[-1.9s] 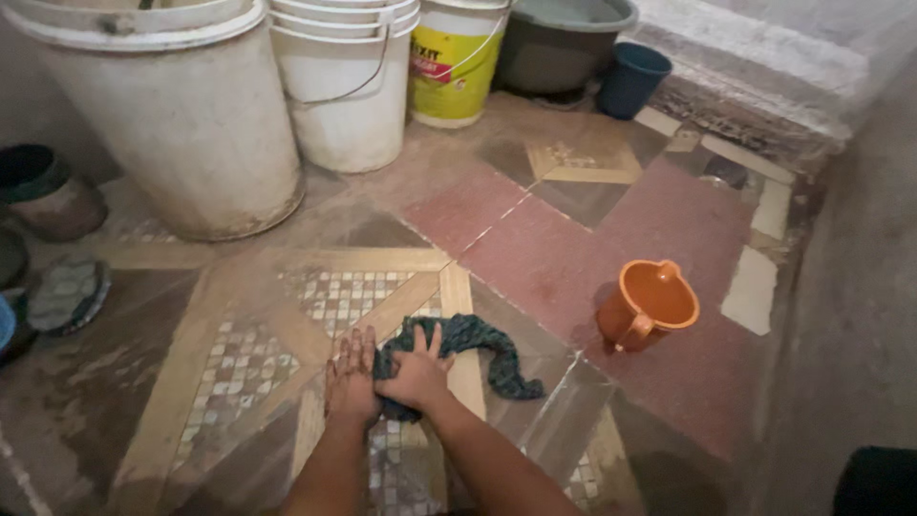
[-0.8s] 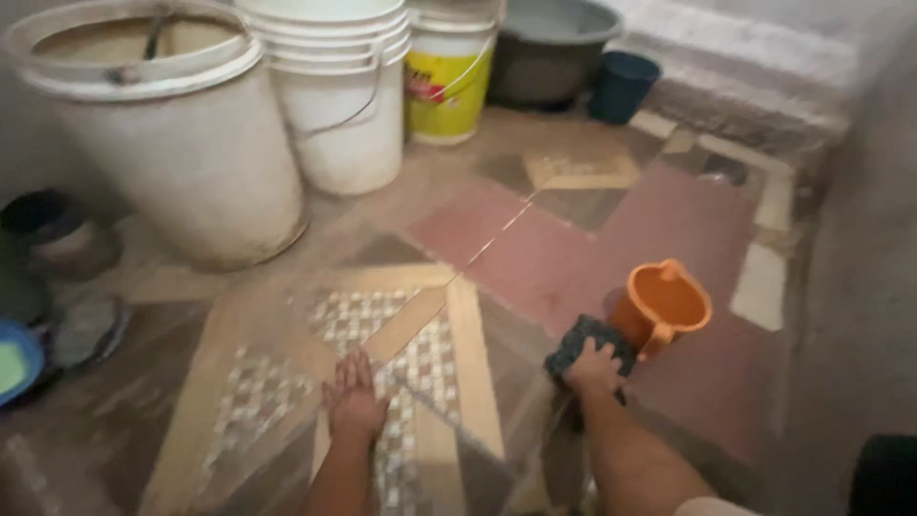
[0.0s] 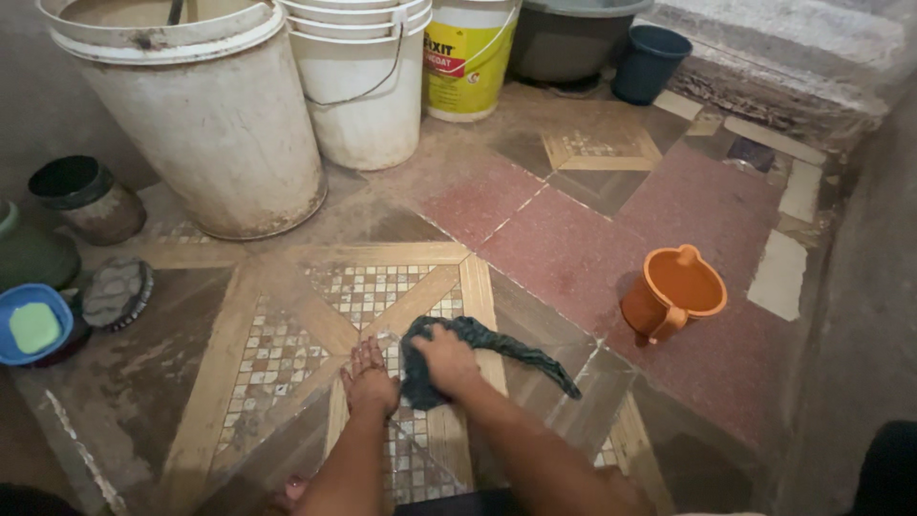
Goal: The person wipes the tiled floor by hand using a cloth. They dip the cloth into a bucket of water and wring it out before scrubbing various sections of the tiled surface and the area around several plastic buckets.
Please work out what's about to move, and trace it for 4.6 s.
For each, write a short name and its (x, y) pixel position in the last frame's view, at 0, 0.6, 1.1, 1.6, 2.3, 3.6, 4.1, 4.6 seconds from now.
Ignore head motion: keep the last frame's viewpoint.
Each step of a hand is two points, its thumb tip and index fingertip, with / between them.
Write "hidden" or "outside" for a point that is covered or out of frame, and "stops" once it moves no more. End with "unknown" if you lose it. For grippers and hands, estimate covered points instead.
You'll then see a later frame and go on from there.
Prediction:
dark green cloth: (447, 344) (594, 337) (442, 340) (402, 258) (434, 325) (463, 270) (460, 340) (453, 356)
left hand: (396, 378)/(370, 337) (395, 379)/(370, 341) (389, 377)/(373, 339) (391, 379)/(352, 342) (393, 373)/(358, 337) (436, 244)/(449, 263) (448, 372)/(439, 322) (454, 362)/(446, 340)
right hand: (430, 359)/(414, 342) (584, 342)/(599, 330) (400, 377)/(397, 351) (415, 209)/(405, 181) (423, 359)/(429, 313) (494, 235)/(494, 247) (455, 381)/(476, 322) (459, 395)/(456, 336)

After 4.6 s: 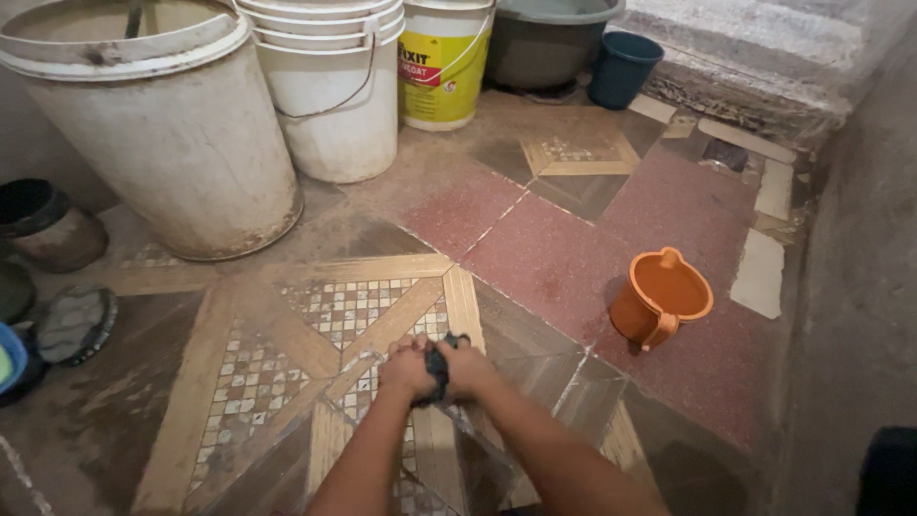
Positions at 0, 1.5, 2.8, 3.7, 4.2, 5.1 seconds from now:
dark green cloth: (437, 367) (632, 365) (449, 366) (452, 383) (444, 367) (435, 352)
orange plastic mug: (661, 298) (677, 300) (687, 297) stops
left hand: (438, 373)/(429, 350) (415, 398)/(396, 317) (408, 390)/(396, 326) (410, 379)/(408, 362) (415, 373)/(402, 345) (422, 374)/(419, 351)
right hand: (444, 406)/(440, 345) (648, 371)/(675, 348) (406, 409)/(407, 345) (427, 387)/(427, 352) (429, 396)/(425, 337) (437, 364)/(436, 339)

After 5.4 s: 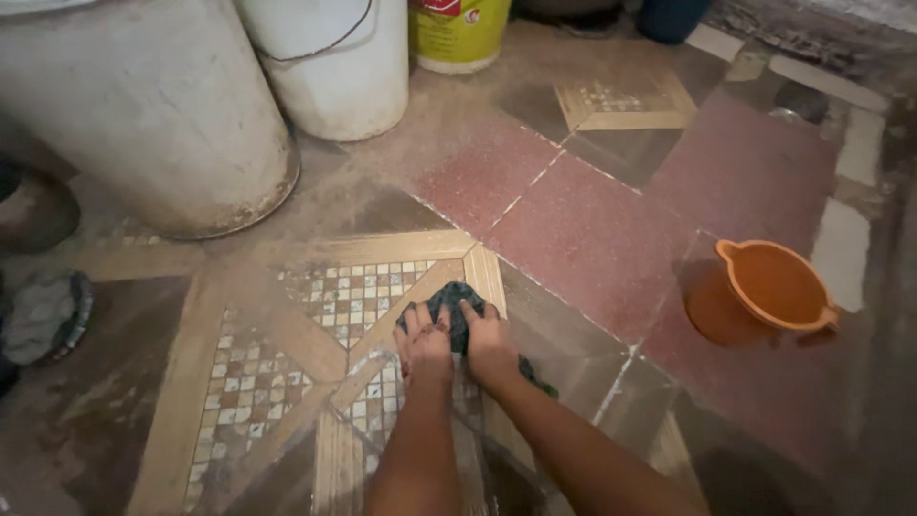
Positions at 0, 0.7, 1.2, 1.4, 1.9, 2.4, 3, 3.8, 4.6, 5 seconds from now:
dark green cloth: (457, 315) (458, 289) (453, 224) (450, 219) (449, 232) (458, 309) (450, 366) (587, 323) (417, 362) (616, 319)
left hand: (444, 327)/(442, 305) (435, 302)/(436, 290) (432, 237)/(434, 225) (431, 233)/(434, 219) (439, 258)/(436, 238) (441, 336)/(444, 311) (429, 396)/(428, 361) (395, 386)/(363, 351) (386, 395)/(369, 345) (383, 383)/(363, 346)
right hand: (473, 339)/(463, 300) (471, 312)/(463, 281) (455, 242)/(455, 227) (453, 237)/(453, 222) (456, 250)/(443, 230) (470, 328)/(453, 303) (456, 404)/(448, 352) (586, 334)/(613, 311) (432, 389)/(428, 348) (621, 338)/(652, 319)

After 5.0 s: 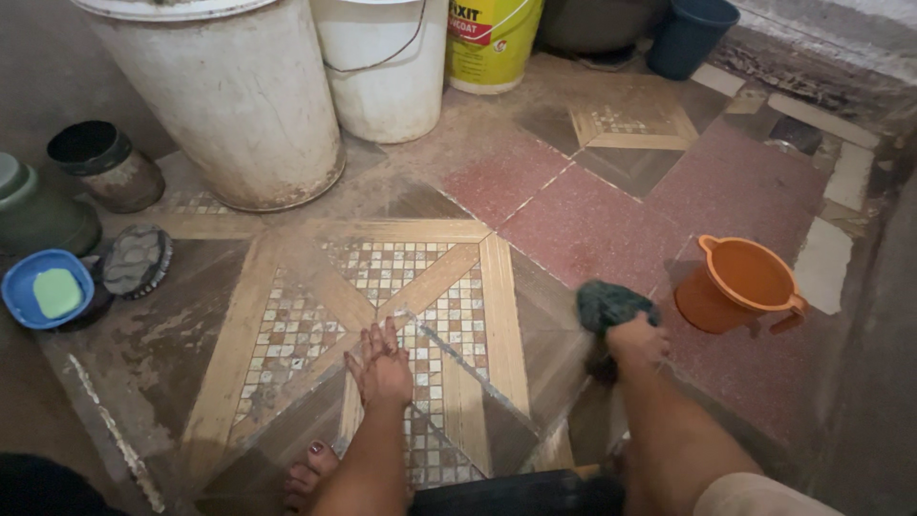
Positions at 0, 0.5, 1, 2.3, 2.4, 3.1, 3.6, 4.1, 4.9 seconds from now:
dark green cloth: (612, 312) (422, 336) (415, 335) (432, 316) (455, 317) (535, 335) (435, 321) (632, 335) (431, 319)
left hand: (402, 350)/(387, 316) (404, 353)/(385, 320) (388, 360)/(369, 320) (408, 357)/(392, 326) (409, 359)/(395, 328) (416, 364)/(391, 328) (412, 365)/(394, 334) (410, 363)/(393, 330) (405, 360)/(392, 333)
right hand: (616, 329)/(644, 314) (410, 360)/(425, 342) (429, 351)/(402, 325) (452, 341)/(429, 314) (475, 337)/(461, 306) (506, 320)/(515, 323) (446, 337)/(437, 322) (622, 341)/(637, 329) (449, 329)/(437, 317)

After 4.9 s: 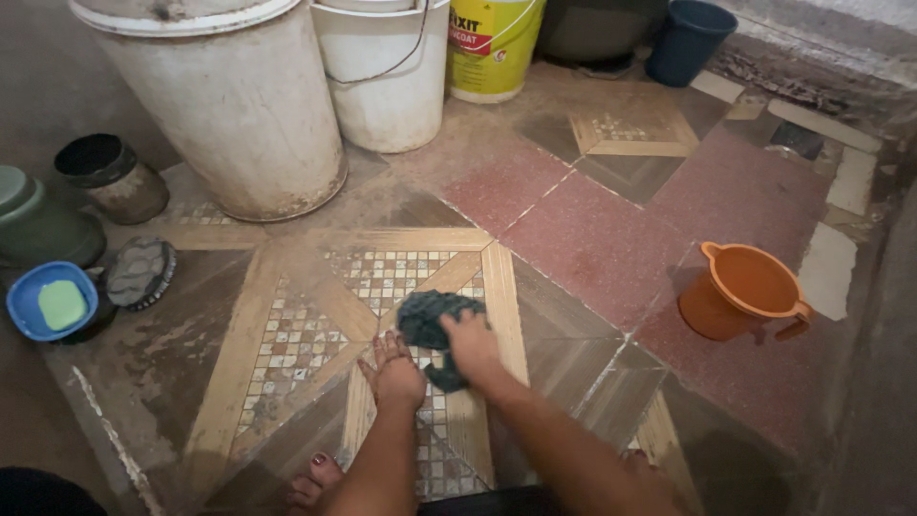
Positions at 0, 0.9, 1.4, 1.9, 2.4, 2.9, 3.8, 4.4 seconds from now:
dark green cloth: (437, 322) (429, 323) (503, 313) (568, 320) (420, 329) (583, 309) (426, 325) (608, 331)
left hand: (411, 364)/(398, 337) (411, 362)/(396, 332) (412, 366)/(395, 334) (421, 368)/(394, 331) (410, 359)/(395, 336) (418, 364)/(395, 334) (410, 364)/(396, 333) (430, 369)/(399, 333)
right hand: (455, 333)/(443, 321) (424, 361)/(415, 348) (532, 313)/(522, 297) (549, 331)/(557, 309) (425, 354)/(412, 342) (605, 306)/(612, 296) (439, 339)/(427, 329) (588, 325)/(602, 318)

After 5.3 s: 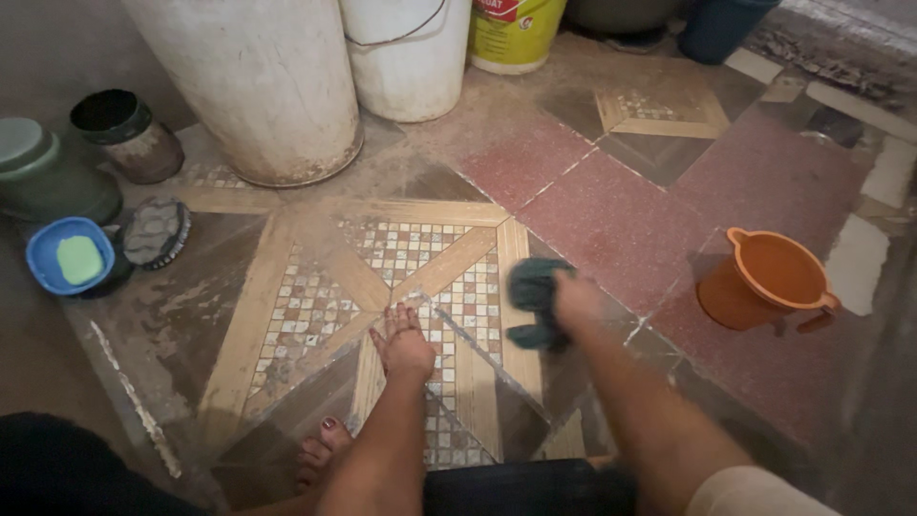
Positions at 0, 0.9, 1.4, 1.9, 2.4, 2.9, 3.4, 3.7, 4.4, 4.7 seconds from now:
dark green cloth: (539, 295) (453, 313) (617, 295) (494, 307) (478, 302) (625, 311) (442, 301) (481, 304) (545, 310) (450, 302)
right hand: (562, 285)/(559, 279) (448, 340)/(437, 325) (635, 303)/(645, 286) (479, 322)/(478, 303) (511, 297)/(504, 286) (612, 317)/(628, 305) (437, 343)/(428, 328) (507, 296)/(503, 290) (516, 315)/(520, 301) (454, 336)/(444, 316)

